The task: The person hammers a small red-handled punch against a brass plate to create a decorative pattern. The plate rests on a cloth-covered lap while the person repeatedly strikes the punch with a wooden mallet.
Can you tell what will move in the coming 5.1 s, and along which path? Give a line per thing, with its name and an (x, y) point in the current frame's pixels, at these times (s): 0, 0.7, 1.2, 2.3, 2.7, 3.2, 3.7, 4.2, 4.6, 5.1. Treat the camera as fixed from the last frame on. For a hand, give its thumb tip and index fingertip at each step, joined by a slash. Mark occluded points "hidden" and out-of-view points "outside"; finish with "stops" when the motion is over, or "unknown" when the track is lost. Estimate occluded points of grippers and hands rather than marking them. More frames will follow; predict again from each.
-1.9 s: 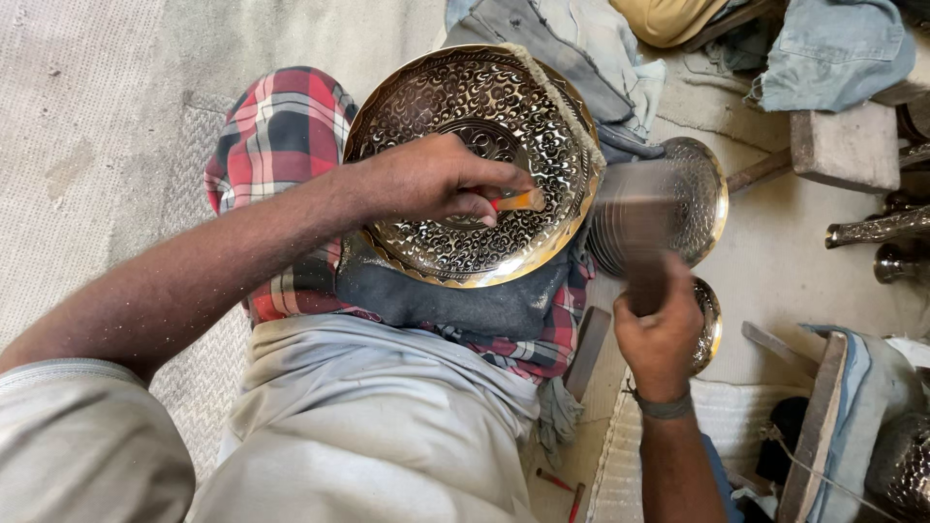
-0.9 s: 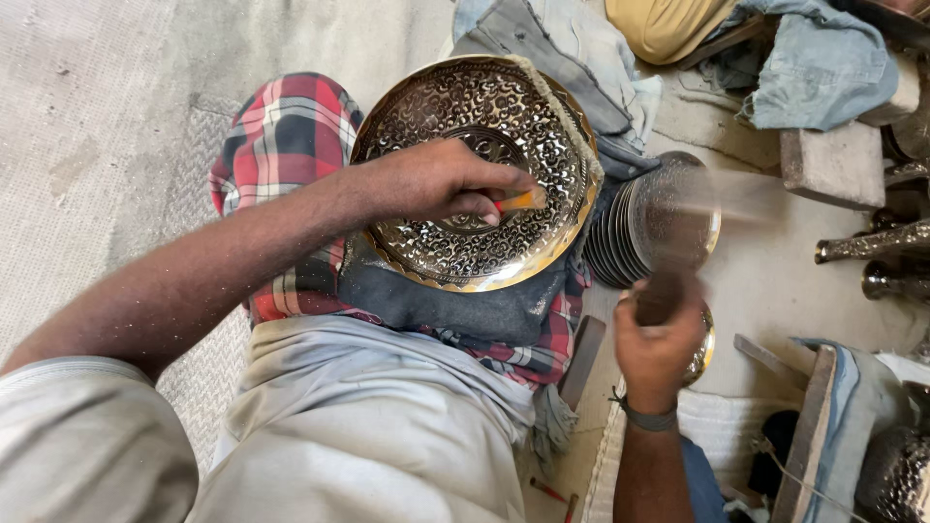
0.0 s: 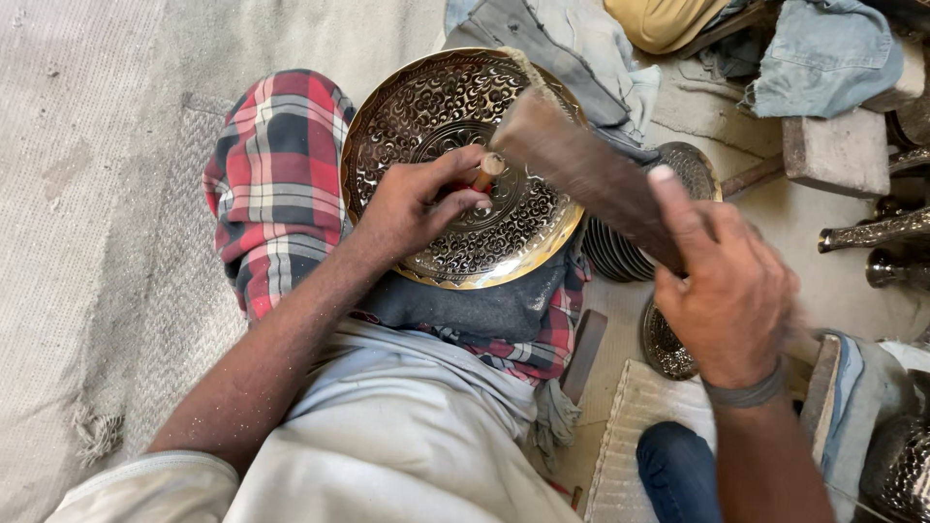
small red-handled punch: (487, 173) (485, 178) (484, 162) (487, 159) (493, 160) (549, 184) (549, 192) (551, 190) (552, 198) (548, 234)
wooden bar mallet: (632, 199) (631, 228) (657, 192) (639, 193) (648, 192) (654, 249) (632, 256) (675, 259) (626, 263) (624, 292)
left hand: (485, 204)/(488, 148) (483, 206)/(491, 151) (484, 194)/(481, 141) (488, 190)/(493, 134) (492, 195)/(494, 142) (529, 213)/(566, 170) (533, 215)/(570, 178) (532, 209)/(575, 178) (530, 212)/(577, 182) (521, 240)/(568, 231)
right hand: (659, 254)/(655, 181) (660, 279)/(657, 193) (655, 249)/(707, 170) (669, 267)/(672, 176) (672, 273)/(702, 176) (622, 294)/(669, 262) (631, 303)/(679, 266) (632, 311)/(675, 263) (634, 320)/(680, 277) (599, 324)/(640, 297)

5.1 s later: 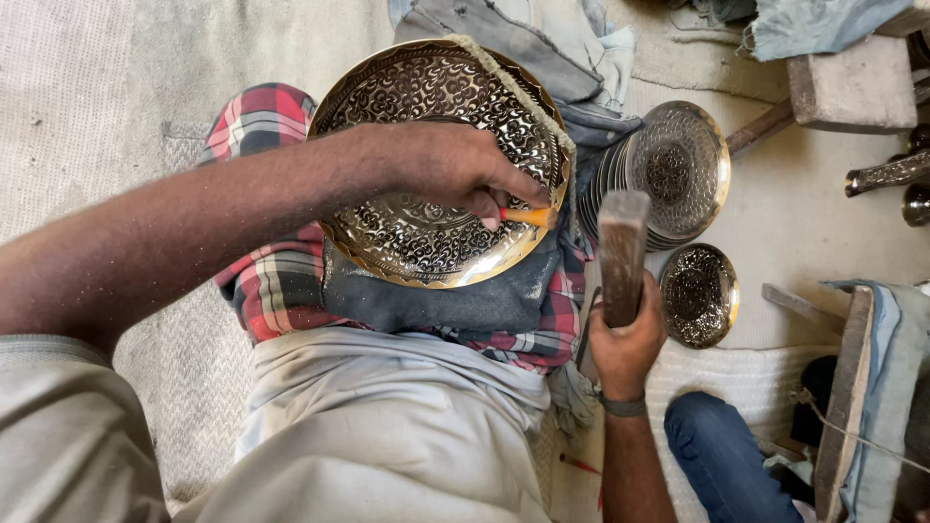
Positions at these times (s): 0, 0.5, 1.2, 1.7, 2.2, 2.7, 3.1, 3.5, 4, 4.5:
small red-handled punch: (525, 216) (526, 219) (525, 219) (523, 224) (508, 114) (467, 137) (475, 152) (479, 158) (476, 160) (471, 157)
wooden bar mallet: (622, 264) (602, 274) (647, 288) (602, 277) (763, 316) (749, 178) (673, 167) (635, 188) (632, 185) (590, 186)
left hand: (497, 227)/(545, 210) (504, 228)/(550, 216) (497, 230)/(545, 217) (496, 228)/(543, 217) (493, 166)/(526, 105) (455, 177)/(480, 119) (458, 179)/(490, 134) (459, 188)/(493, 138) (459, 188)/(494, 141) (454, 189)/(480, 135)
right hand: (601, 302)/(638, 267) (596, 316)/(622, 285) (598, 313)/(633, 286) (598, 312)/(634, 285) (618, 300)/(682, 279) (616, 223)/(696, 168) (612, 245)/(647, 179) (604, 256)/(631, 188) (610, 244)/(662, 182) (607, 247)/(635, 178)

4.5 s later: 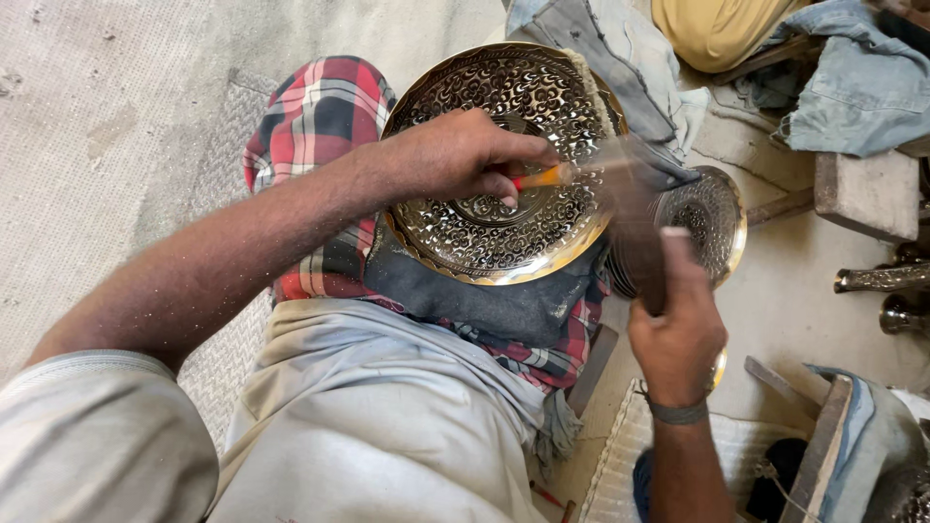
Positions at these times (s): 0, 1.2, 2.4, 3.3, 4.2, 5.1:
small red-handled punch: (542, 177) (516, 155) (517, 130) (544, 164) (556, 202) (538, 223)
wooden bar mallet: (639, 232) (646, 205) (734, 123) (672, 210) (631, 263) (642, 283)
left hand: (516, 204)/(556, 159) (504, 185)/(523, 133) (508, 167)/(509, 109) (525, 194)/(554, 144) (527, 218)/(575, 191) (502, 224)/(560, 230)
right hand: (638, 293)/(689, 237) (678, 259)/(708, 177) (673, 235)/(721, 157) (686, 277)/(729, 212) (618, 309)/(665, 274) (610, 308)/(644, 296)

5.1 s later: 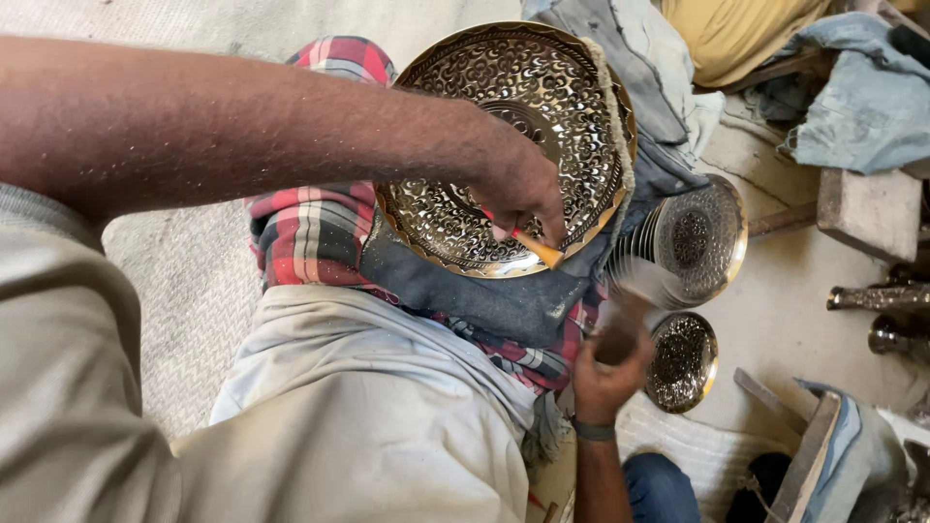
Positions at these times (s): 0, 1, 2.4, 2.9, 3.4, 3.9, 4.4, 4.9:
small red-handled punch: (535, 245) hidden (482, 123) (482, 134) (488, 146) (482, 135) (493, 161) (502, 150)
wooden bar mallet: (628, 312) (628, 213) (643, 129) (623, 131) (649, 165) (618, 116) (647, 175) (649, 149)
right hand: (595, 334)/(629, 325) (560, 272)/(608, 245) (689, 151)/(670, 93) (689, 158)/(675, 94) (704, 178)/(685, 106) (705, 205)/(688, 119) (701, 208)/(689, 126) (694, 220)/(692, 155)

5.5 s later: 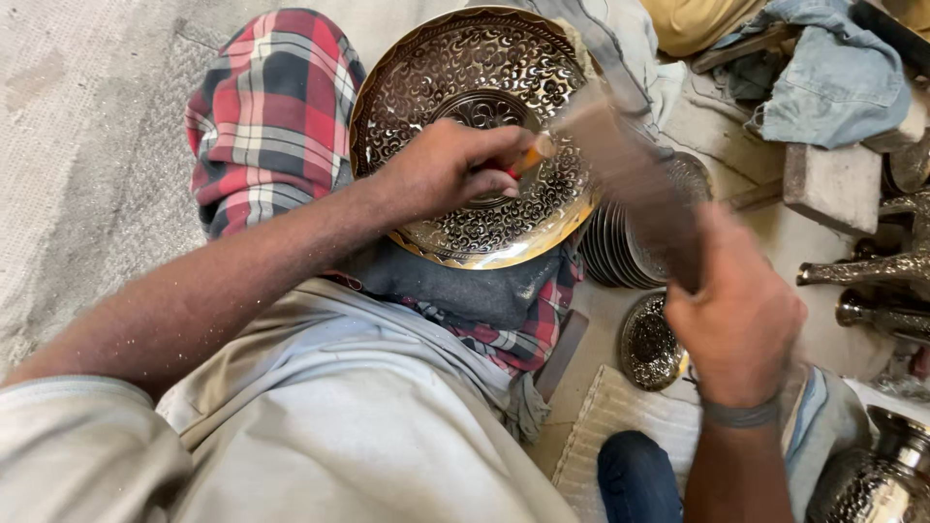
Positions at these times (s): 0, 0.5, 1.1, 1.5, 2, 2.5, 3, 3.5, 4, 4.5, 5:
small red-handled punch: (529, 155) (547, 183) (549, 217) (550, 207) (473, 140) (468, 134) (439, 159) (474, 164) (510, 168) (510, 177) (497, 158)
wooden bar mallet: (654, 203) (705, 236) (682, 293) (607, 286) (622, 199) (625, 138) (609, 177) (565, 174) (707, 181) (659, 230) (623, 193)
left hand: (516, 193)/(530, 149) (525, 208)/(562, 174) (520, 228)/(573, 216) (521, 211)/(561, 206) (472, 174)/(474, 114) (470, 173)/(472, 113) (461, 172)/(446, 129) (454, 183)/(449, 165) (506, 200)/(515, 135) (508, 203)/(525, 140) (496, 185)/(501, 127)
right hand: (677, 262)/(714, 201) (632, 295)/(677, 257) (592, 314)/(644, 294) (566, 324)/(608, 301) (642, 248)/(678, 201) (672, 212)/(674, 138) (667, 201)/(656, 128) (644, 212)/(618, 139) (620, 263)/(680, 219) (675, 273)/(703, 206) (654, 264)/(686, 190)

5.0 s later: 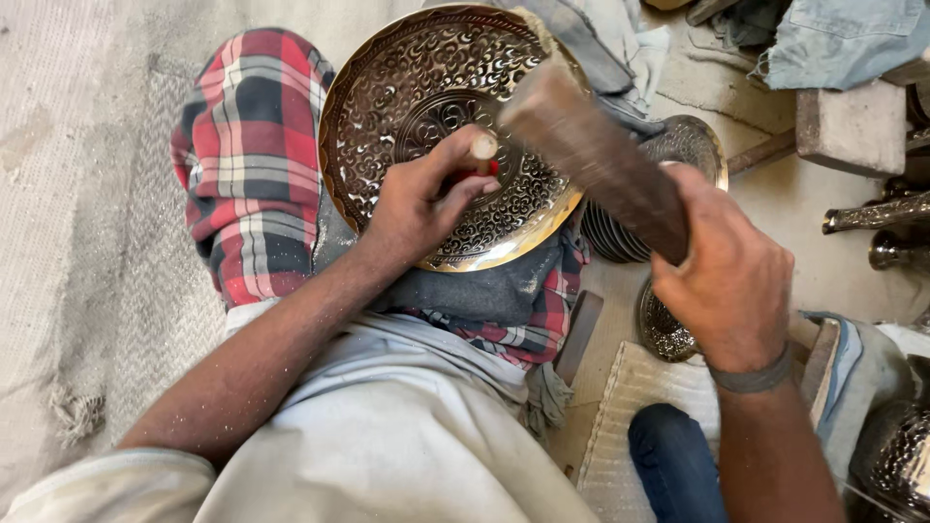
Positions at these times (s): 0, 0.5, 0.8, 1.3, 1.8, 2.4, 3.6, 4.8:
small red-handled punch: (484, 157) (478, 171) (481, 153) (482, 162) (483, 171) (482, 150) (508, 164) (524, 157)
wooden bar mallet: (618, 174) (655, 193) (662, 144) (630, 193) (656, 215) (664, 176) (680, 222) (666, 192)
left hand: (487, 184)/(483, 126) (483, 182)/(481, 126) (488, 183)/(485, 125) (488, 186)/(488, 126) (488, 186)/(493, 128) (494, 174)/(489, 122) (510, 185)/(518, 125) (513, 194)/(529, 132)
right hand: (660, 243)/(682, 164) (680, 216)/(689, 149) (682, 227)/(702, 144) (694, 246)/(696, 170) (698, 250)/(689, 175) (688, 255)/(710, 173) (693, 260)/(730, 186) (693, 262)/(735, 208)

